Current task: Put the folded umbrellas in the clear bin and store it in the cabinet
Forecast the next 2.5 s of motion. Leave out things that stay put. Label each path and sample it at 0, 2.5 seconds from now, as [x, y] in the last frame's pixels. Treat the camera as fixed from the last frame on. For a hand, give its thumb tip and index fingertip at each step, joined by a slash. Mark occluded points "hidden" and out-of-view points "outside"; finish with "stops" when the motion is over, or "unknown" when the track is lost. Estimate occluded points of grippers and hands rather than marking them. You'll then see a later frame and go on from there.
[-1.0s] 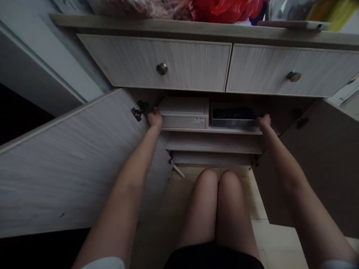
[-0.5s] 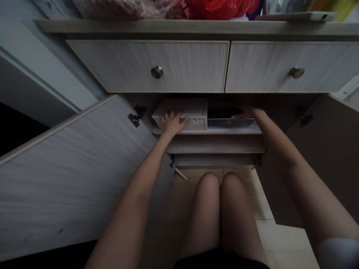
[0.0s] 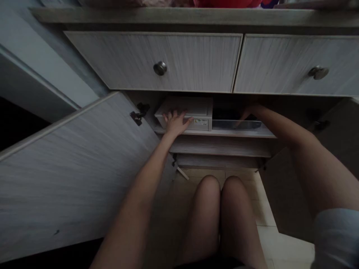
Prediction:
right hand: [230, 117]/[229, 107] [271, 113]/[275, 112]

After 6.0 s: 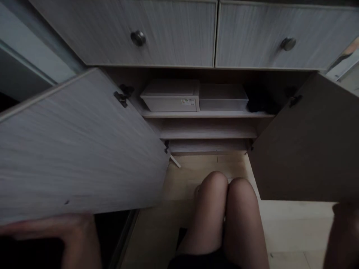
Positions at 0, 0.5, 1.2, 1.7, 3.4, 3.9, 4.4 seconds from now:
light wood cabinet door: hidden [158, 128] [172, 120] [174, 119] [132, 149] [144, 143] [172, 121]
light wood cabinet door: hidden hidden [259, 126] [258, 120] [295, 141] [295, 141] [259, 128]

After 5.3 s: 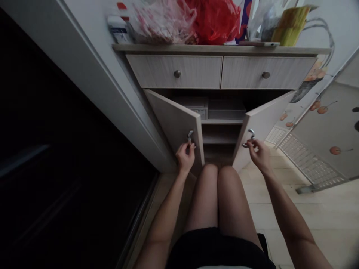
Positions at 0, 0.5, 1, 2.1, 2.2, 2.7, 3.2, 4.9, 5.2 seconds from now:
light wood cabinet door: [177, 129] [144, 146] [171, 133] [187, 122] stops
light wood cabinet door: [263, 126] [271, 133] [279, 140] [252, 123] stops
left hand: [192, 144]/[192, 147] [128, 168]/[125, 169] [181, 151]/[179, 152] [215, 115]/[215, 117] [214, 116]/[214, 117] [213, 119]/[214, 117] [212, 149]/[215, 148] unknown

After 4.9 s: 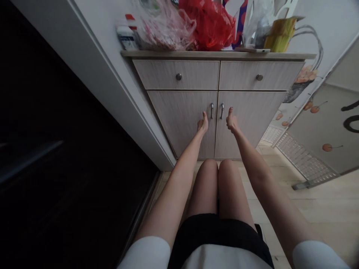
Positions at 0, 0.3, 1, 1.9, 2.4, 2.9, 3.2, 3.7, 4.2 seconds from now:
light wood cabinet door: [187, 123] [187, 123] [187, 125] [154, 143] [135, 145] [131, 136] stops
light wood cabinet door: [248, 123] [248, 123] [247, 126] hidden hidden [294, 141] stops

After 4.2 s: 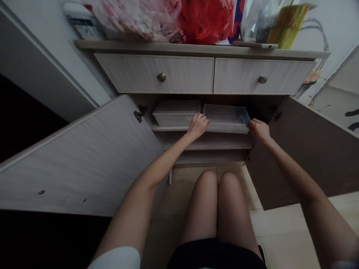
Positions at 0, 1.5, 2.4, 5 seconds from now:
clear plastic bin: [226, 120] [220, 167] stops
navy folded umbrella: hidden [248, 116] [236, 120] [217, 158]
dark patterned folded umbrella: hidden hidden [250, 113] [233, 138]
left hand: [208, 125]/[209, 125] [193, 167]/[193, 160] [191, 165]/[192, 159] [191, 165]/[193, 158]
right hand: [248, 126]/[248, 127] [246, 125]/[247, 123] [244, 126]/[246, 123] [250, 142]/[247, 138]

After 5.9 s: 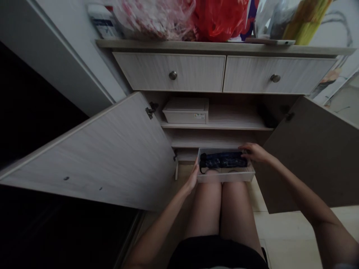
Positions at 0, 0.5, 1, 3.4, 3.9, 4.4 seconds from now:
white lidded box: [186, 111] [186, 111] [186, 111] [186, 111] [190, 113] [192, 116]
black folded umbrella: [268, 117] [264, 113] [259, 118] [231, 172] stops
left hand: [198, 163]/[199, 156] [198, 163]/[200, 155] [198, 163]/[199, 155] [174, 116]/[167, 116] unknown
right hand: [242, 156]/[237, 150] [265, 126]/[269, 121] [268, 123]/[268, 121] unknown

